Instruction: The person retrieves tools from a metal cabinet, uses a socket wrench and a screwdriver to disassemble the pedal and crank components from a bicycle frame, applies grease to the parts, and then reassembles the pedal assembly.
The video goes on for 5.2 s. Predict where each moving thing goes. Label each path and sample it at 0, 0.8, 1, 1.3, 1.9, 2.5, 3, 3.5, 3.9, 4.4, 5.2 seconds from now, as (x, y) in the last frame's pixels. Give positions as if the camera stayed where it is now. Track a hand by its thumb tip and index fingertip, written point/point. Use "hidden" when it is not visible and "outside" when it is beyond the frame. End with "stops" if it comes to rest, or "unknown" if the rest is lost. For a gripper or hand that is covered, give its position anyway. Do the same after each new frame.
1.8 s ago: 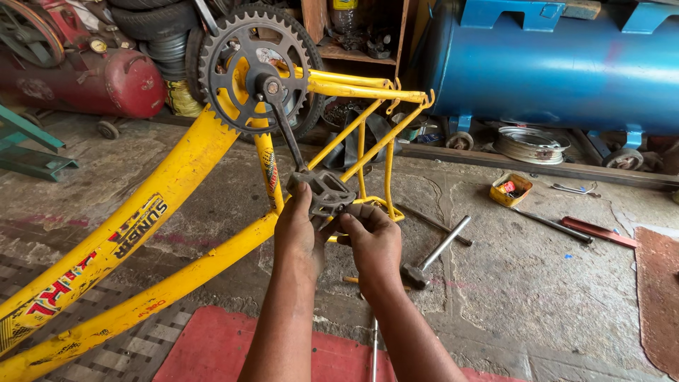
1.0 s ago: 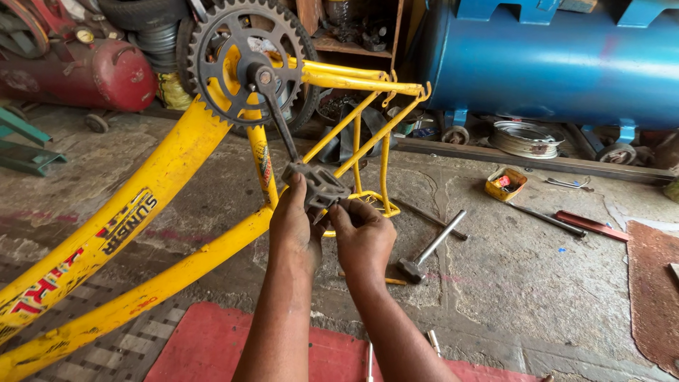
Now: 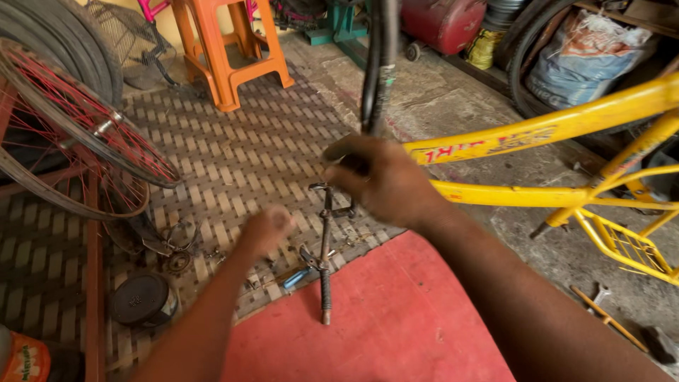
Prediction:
blue-handled screwdriver: (295, 279) (296, 337) (322, 333) (535, 305) outside outside outside outside outside outside outside
left hand: (295, 221)/(289, 225) (289, 339)/(291, 342) (329, 314)/(328, 315) (550, 297)/(533, 283) outside outside outside outside outside outside outside
right hand: (332, 173)/(334, 155) (385, 318)/(392, 296) (457, 369)/(465, 342) outside/(670, 361) outside outside outside outside outside outside outside

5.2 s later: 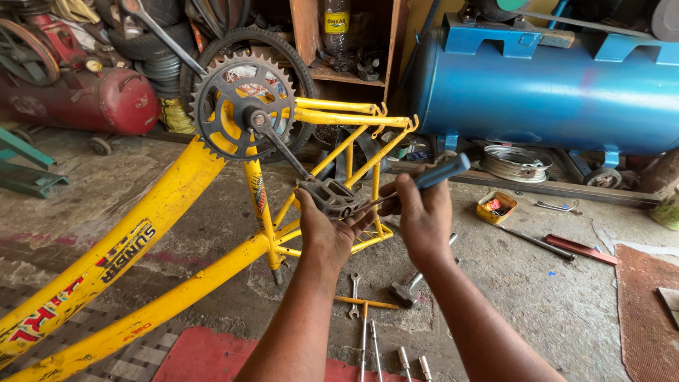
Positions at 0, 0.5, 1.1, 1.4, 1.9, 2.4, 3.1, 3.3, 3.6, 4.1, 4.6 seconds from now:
blue-handled screwdriver: (416, 183) (406, 193) (403, 195) (411, 184) (413, 185) (409, 199) (396, 163) (398, 181) (413, 198) (414, 203) (409, 195)
left hand: (298, 192)/(339, 188) (297, 193)/(339, 187) (298, 191)/(339, 185) (298, 191)/(341, 186) (306, 180)/(346, 184) (312, 172)/(335, 185) (304, 173)/(344, 182) (298, 179)/(341, 181) (297, 183)/(333, 188) stops
right hand: (405, 178)/(408, 180) (390, 189)/(396, 187) (391, 188)/(396, 188) (396, 180)/(399, 182) (398, 177)/(401, 181) (403, 188)/(398, 192) (380, 170)/(382, 174) (382, 179)/(383, 177) (406, 189)/(408, 188) (411, 193)/(405, 196) (400, 185)/(399, 187)

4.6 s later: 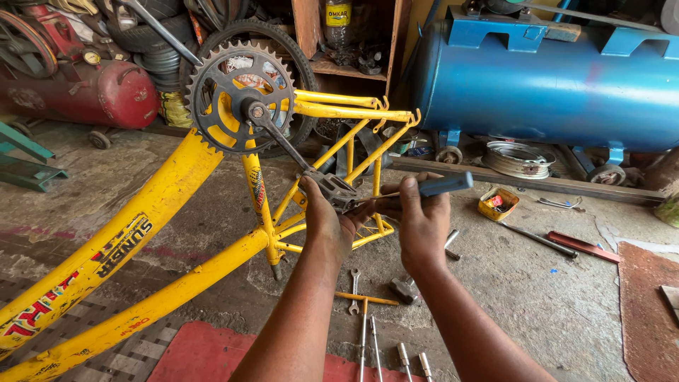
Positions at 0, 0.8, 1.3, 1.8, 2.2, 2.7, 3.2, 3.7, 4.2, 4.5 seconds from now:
black bicycle pedal: (335, 190) (335, 192) (334, 180) (341, 182) (267, 242) (49, 243) (16, 261) (16, 263) (36, 264) (17, 275)
blue-handled screwdriver: (418, 189) (401, 176) (419, 168) (461, 161) (396, 154) outside outside outside hidden outside
chainring with crank arms: (243, 99) (243, 99) (243, 99) (192, 108) (136, 108) hidden hidden hidden hidden hidden
left hand: (304, 180)/(340, 183) (307, 170)/(339, 181) (310, 170)/(344, 183) (336, 148)/(351, 159) (268, 212)/(280, 223) outside/(31, 188) outside outside outside/(17, 174) outside
right hand: (409, 179)/(408, 181) (392, 174)/(395, 172) (411, 155)/(409, 161) (438, 146)/(438, 148) (395, 174)/(392, 140) outside outside outside unknown

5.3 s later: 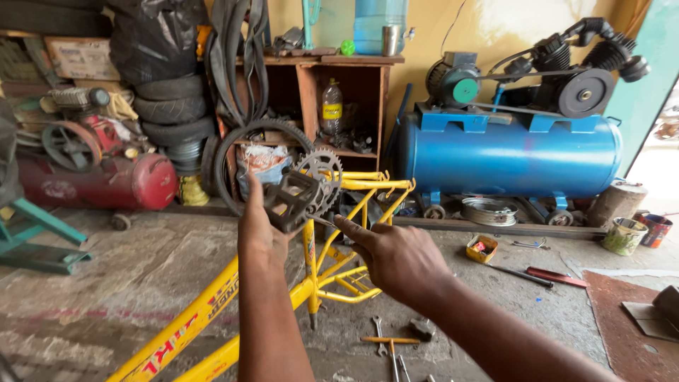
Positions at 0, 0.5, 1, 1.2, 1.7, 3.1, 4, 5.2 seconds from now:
black bicycle pedal: (291, 201) (294, 190) (293, 193) (296, 192) (290, 198) (291, 216) (290, 201) (287, 196)
blue-handled screwdriver: (345, 229) (351, 172) (361, 184) (364, 217) (325, 223) (352, 252) (349, 210) (358, 219)
left hand: (244, 177)/(266, 183) (289, 190)/(278, 173) (252, 182)/(278, 180) (262, 181)/(279, 181) (243, 183)/(269, 182) (269, 182)/(275, 200) (263, 198)/(265, 185) (271, 197)/(269, 179)
right hand: (348, 245)/(337, 219) (353, 189)/(373, 163) (366, 169)/(370, 175) (378, 207)/(371, 204) (346, 253)/(326, 229) (354, 271)/(365, 266) (354, 216)/(352, 206) (366, 228)/(364, 205)

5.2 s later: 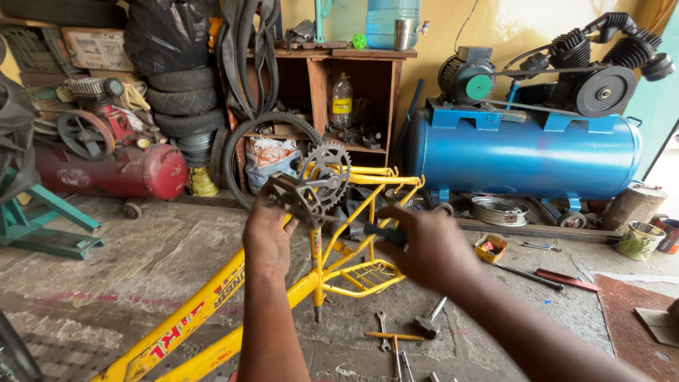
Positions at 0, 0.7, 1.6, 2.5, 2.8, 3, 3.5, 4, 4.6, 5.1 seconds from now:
black bicycle pedal: (296, 202) (295, 204) (293, 199) (291, 195) (291, 201) (291, 203) (283, 198) (359, 244) stops
blue-handled screwdriver: (371, 229) (331, 244) (358, 240) (344, 243) (361, 225) (363, 212) hidden hidden hidden hidden
left hand: (279, 202)/(277, 183) (260, 181)/(271, 184) (256, 176)/(270, 182) (275, 197)/(269, 178) (238, 183)/(268, 181) (237, 184)/(263, 182) (235, 182)/(259, 176) (197, 187)/(206, 214) (204, 183)/(206, 198) (230, 191)/(227, 193)
right hand: (380, 239)/(378, 214) (320, 287)/(332, 239) (380, 262)/(376, 235) (354, 258)/(351, 236) (369, 225)/(379, 212) (366, 214)/(375, 204) (316, 253)/(315, 216) (330, 254)/(323, 232) (358, 231)/(363, 227) (358, 235)/(363, 233)

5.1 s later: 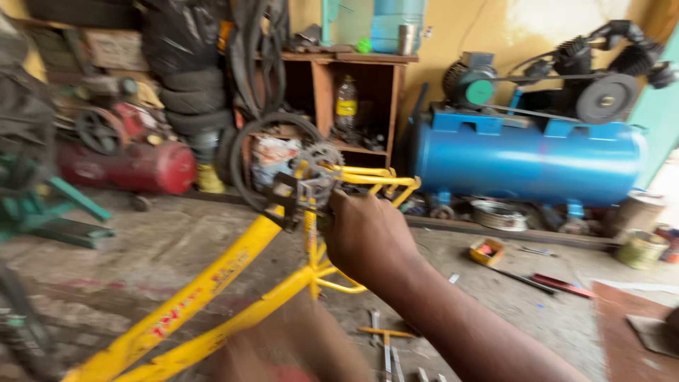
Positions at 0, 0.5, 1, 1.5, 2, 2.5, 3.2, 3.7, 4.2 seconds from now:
black bicycle pedal: (289, 202) (306, 194) (312, 191) (308, 182) (306, 185) (312, 186) (308, 189) (306, 187) (307, 182)
blue-handled screwdriver: hidden (348, 214) (353, 238) (378, 190) (356, 235) (372, 204) (368, 194) (379, 223) (354, 228)
left hand: (214, 169)/(215, 173) (277, 191)/(277, 188) (295, 180)/(291, 168) (274, 170)/(292, 164) (256, 167)/(289, 167) (261, 167)/(290, 167) (263, 165)/(289, 168) (259, 162)/(286, 167) (256, 161)/(288, 164)
right hand: (330, 215)/(336, 214) (358, 226)/(357, 213) (362, 262)/(348, 243) (378, 180)/(391, 174) (358, 249)/(361, 214) (349, 217)/(365, 189) (368, 211)/(382, 191) (394, 240)/(396, 235) (359, 260)/(362, 239)

